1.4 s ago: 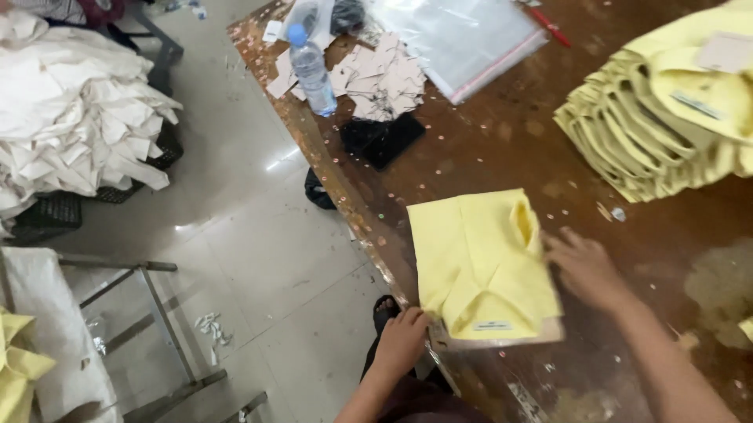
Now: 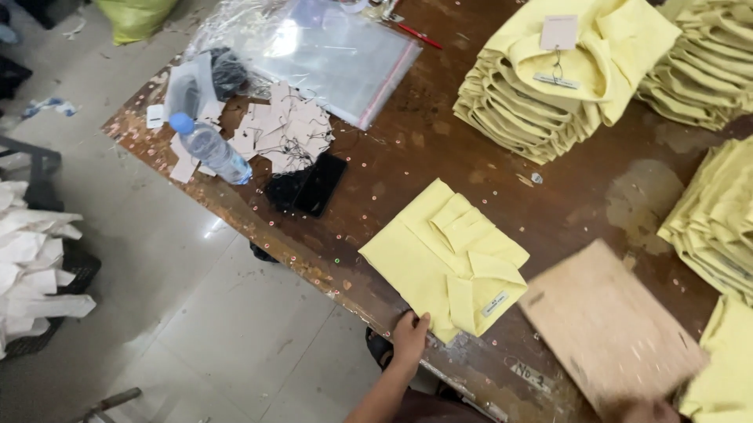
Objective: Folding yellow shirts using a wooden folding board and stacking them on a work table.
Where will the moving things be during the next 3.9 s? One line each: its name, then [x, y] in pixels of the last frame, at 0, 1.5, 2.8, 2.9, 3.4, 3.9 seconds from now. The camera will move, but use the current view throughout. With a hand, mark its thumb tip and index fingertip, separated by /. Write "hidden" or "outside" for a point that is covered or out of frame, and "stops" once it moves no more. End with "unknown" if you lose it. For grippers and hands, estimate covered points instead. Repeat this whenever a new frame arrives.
folded yellow shirt: [445, 258] [385, 200] [382, 189] [386, 192] [408, 194] [411, 215]
wooden folding board: [612, 329] [602, 305] stops
pale pink hang tag with black string: hidden hidden [398, 234] [385, 225] [406, 266] [423, 300]
left hand: [426, 312]/[422, 321] [314, 171]/[316, 165] [394, 227]/[399, 235] [385, 230]/[383, 233] [388, 247]/[404, 239] [415, 281]/[424, 270]
right hand: [640, 382]/[654, 391] [427, 216]/[439, 219] [413, 260]/[409, 264] [439, 268]/[430, 276] [462, 266]/[456, 266] [428, 283]/[423, 286]

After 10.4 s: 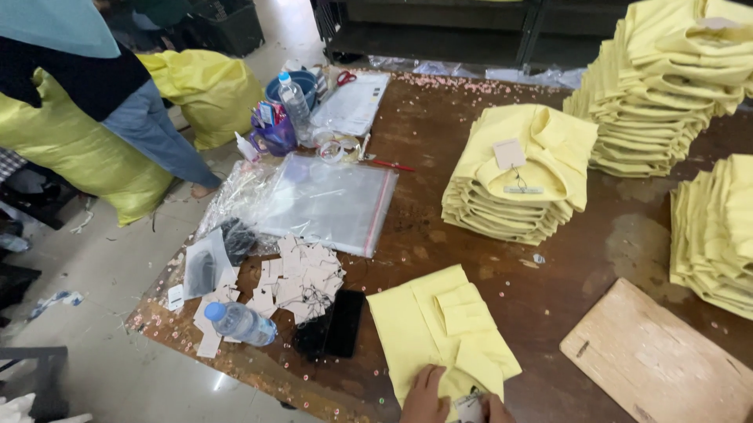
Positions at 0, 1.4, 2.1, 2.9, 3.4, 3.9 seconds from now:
folded yellow shirt: [441, 338] [448, 303] [457, 372] [564, 115] [518, 139] [523, 139]
pale pink hang tag with black string: [469, 408] [454, 317] [468, 400] [586, 160] [530, 161] [563, 165]
left hand: [446, 397]/[444, 368] [431, 372]/[437, 344] [435, 400]/[408, 397] [521, 120]/[491, 93] [475, 159]/[465, 151] [462, 218]/[451, 207]
right hand: [488, 395]/[485, 415] [469, 374]/[465, 343] [496, 372]/[498, 378] [620, 108]/[621, 104] [526, 136]/[535, 133] [584, 205]/[585, 198]

